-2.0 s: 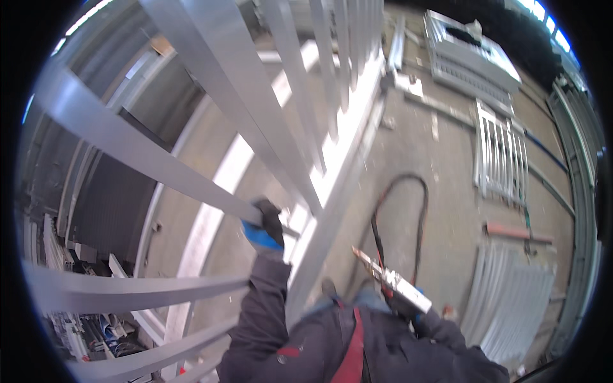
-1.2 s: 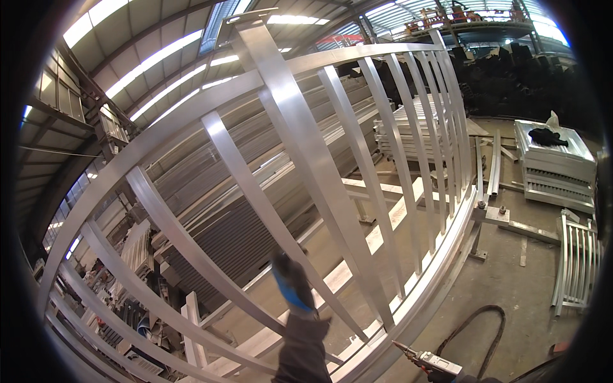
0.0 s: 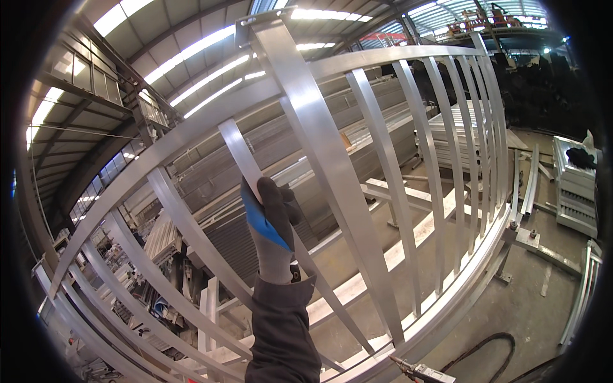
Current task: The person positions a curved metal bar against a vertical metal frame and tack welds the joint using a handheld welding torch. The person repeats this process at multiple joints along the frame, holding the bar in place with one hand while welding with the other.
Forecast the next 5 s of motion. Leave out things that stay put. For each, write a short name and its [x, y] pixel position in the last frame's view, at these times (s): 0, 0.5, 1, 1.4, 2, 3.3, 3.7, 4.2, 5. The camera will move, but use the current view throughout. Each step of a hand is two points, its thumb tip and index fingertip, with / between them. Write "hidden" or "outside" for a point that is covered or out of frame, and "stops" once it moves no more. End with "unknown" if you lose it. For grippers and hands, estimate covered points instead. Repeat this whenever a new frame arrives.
handheld welding torch: [429, 374] [421, 380] outside outside outside outside [433, 373] [476, 335] [360, 270]
left hand: [264, 179]/[271, 181] [266, 181]/[266, 173] [264, 180]/[265, 169] [271, 180]/[269, 164] [277, 181]/[277, 166] [273, 184]/[263, 167] [270, 184]/[259, 167] [272, 183]/[261, 169] [284, 181]/[268, 167]
right hand: [415, 375]/[411, 367] [409, 377]/[405, 367] outside/[403, 376] outside outside outside/[403, 381] outside/[432, 362] [452, 377]/[452, 339] [377, 324]/[352, 279]

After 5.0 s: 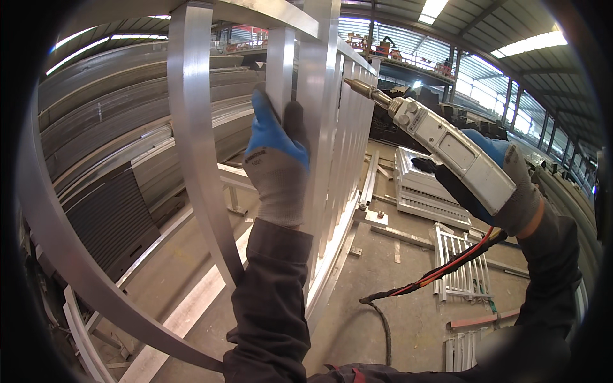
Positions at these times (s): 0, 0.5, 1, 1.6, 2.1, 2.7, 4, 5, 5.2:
handheld welding torch: [445, 146] [441, 151] [443, 155] [440, 160] [438, 161] [439, 162] [446, 156] [443, 158] [441, 156]
right hand: [447, 176]/[445, 149] [441, 180]/[441, 157] [443, 187]/[445, 162] [439, 190]/[441, 163] [436, 191]/[436, 165] [435, 192]/[437, 167] [447, 192]/[449, 164] [441, 195]/[442, 171] [440, 194]/[441, 170]

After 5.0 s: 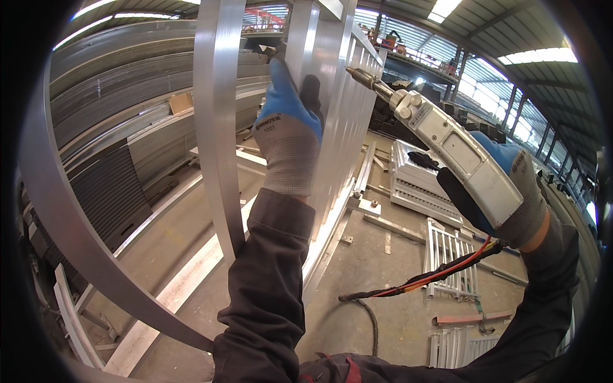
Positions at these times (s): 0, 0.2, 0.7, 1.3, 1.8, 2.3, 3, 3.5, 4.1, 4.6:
handheld welding torch: [450, 144] [448, 142] [449, 133] [412, 113] [412, 107] [408, 99] [395, 87] [390, 90] [387, 110] [392, 128]
left hand: [310, 78]/[284, 69] [309, 77]/[285, 71] [309, 86]/[280, 64] [306, 96]/[276, 64] [306, 99]/[280, 66] [305, 98]/[277, 66] [303, 97]/[277, 68] [305, 96]/[281, 70] [298, 97]/[268, 69] [302, 100]/[271, 68]
right hand: [446, 178]/[448, 156] [445, 177]/[448, 155] [446, 166]/[453, 145] [431, 145]/[446, 107] [441, 145]/[434, 95] [444, 135]/[434, 88] [421, 115]/[432, 79] [413, 111]/[432, 77] [410, 144]/[419, 106] [414, 161]/[422, 126]

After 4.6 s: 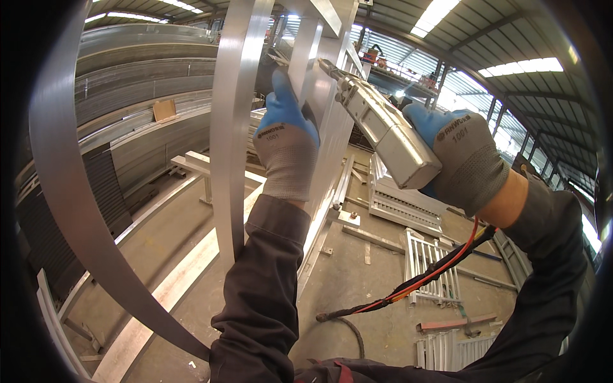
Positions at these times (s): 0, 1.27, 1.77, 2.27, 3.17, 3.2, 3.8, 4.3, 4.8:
handheld welding torch: [385, 130] [425, 159] [427, 263] [378, 272] [356, 310] [356, 309] [356, 299] stops
left hand: [302, 106]/[278, 74] [299, 102]/[277, 73] [286, 96]/[262, 72] [297, 79]/[276, 61] [297, 81]/[277, 65] [297, 81]/[276, 65] [298, 79]/[275, 67] stops
right hand: [404, 158]/[411, 128] [429, 195]/[419, 177] [430, 288]/[409, 276] [388, 282]/[361, 285] [362, 314]/[339, 322] [361, 313]/[340, 321] [365, 305]/[340, 314] [372, 309]/[342, 316] [371, 306]/[344, 314]

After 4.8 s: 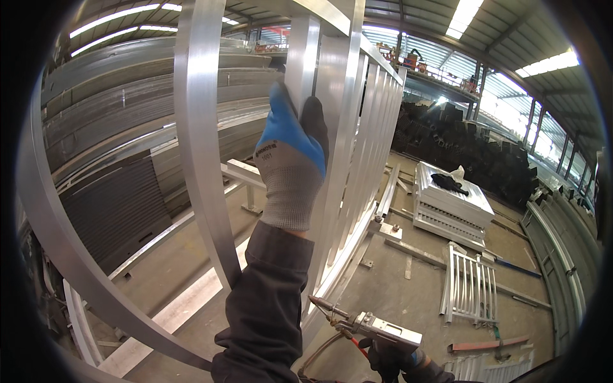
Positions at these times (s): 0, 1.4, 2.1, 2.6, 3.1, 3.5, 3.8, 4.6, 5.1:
handheld welding torch: [381, 330] [384, 330] [388, 323] [392, 322] [391, 321] [412, 300] [470, 218] [399, 130] [397, 114]
right hand: [390, 341]/[363, 344] [390, 341]/[367, 339] [383, 342]/[370, 331] [390, 340]/[373, 333] [395, 334]/[372, 333] [410, 322]/[394, 314] [463, 264]/[453, 234] [443, 147]/[442, 124] [442, 133]/[440, 107]

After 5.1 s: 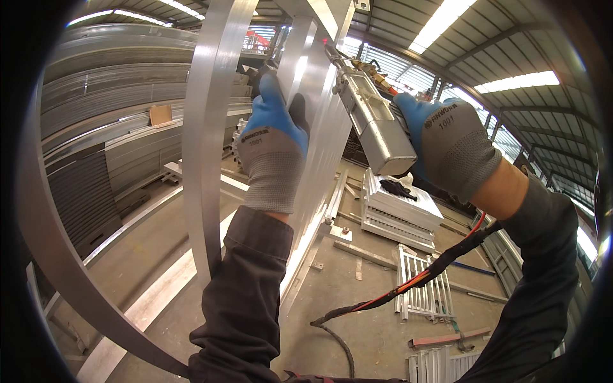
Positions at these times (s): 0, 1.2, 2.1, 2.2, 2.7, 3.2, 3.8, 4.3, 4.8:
handheld welding torch: [369, 115] [357, 111] [354, 110] [361, 125] [398, 275] [364, 310] [360, 316] [303, 373] outside
left hand: [293, 99]/[274, 84] [295, 97]/[274, 83] [295, 94]/[270, 79] [294, 94]/[271, 80] [298, 94]/[274, 77] [286, 142]/[256, 120] [274, 363]/[261, 349] outside unknown
right hand: [408, 134]/[408, 111] [404, 124]/[404, 106] [398, 124]/[398, 107] [400, 140]/[402, 124] [401, 310]/[400, 279] [364, 331]/[353, 325] [351, 336]/[339, 336] outside outside

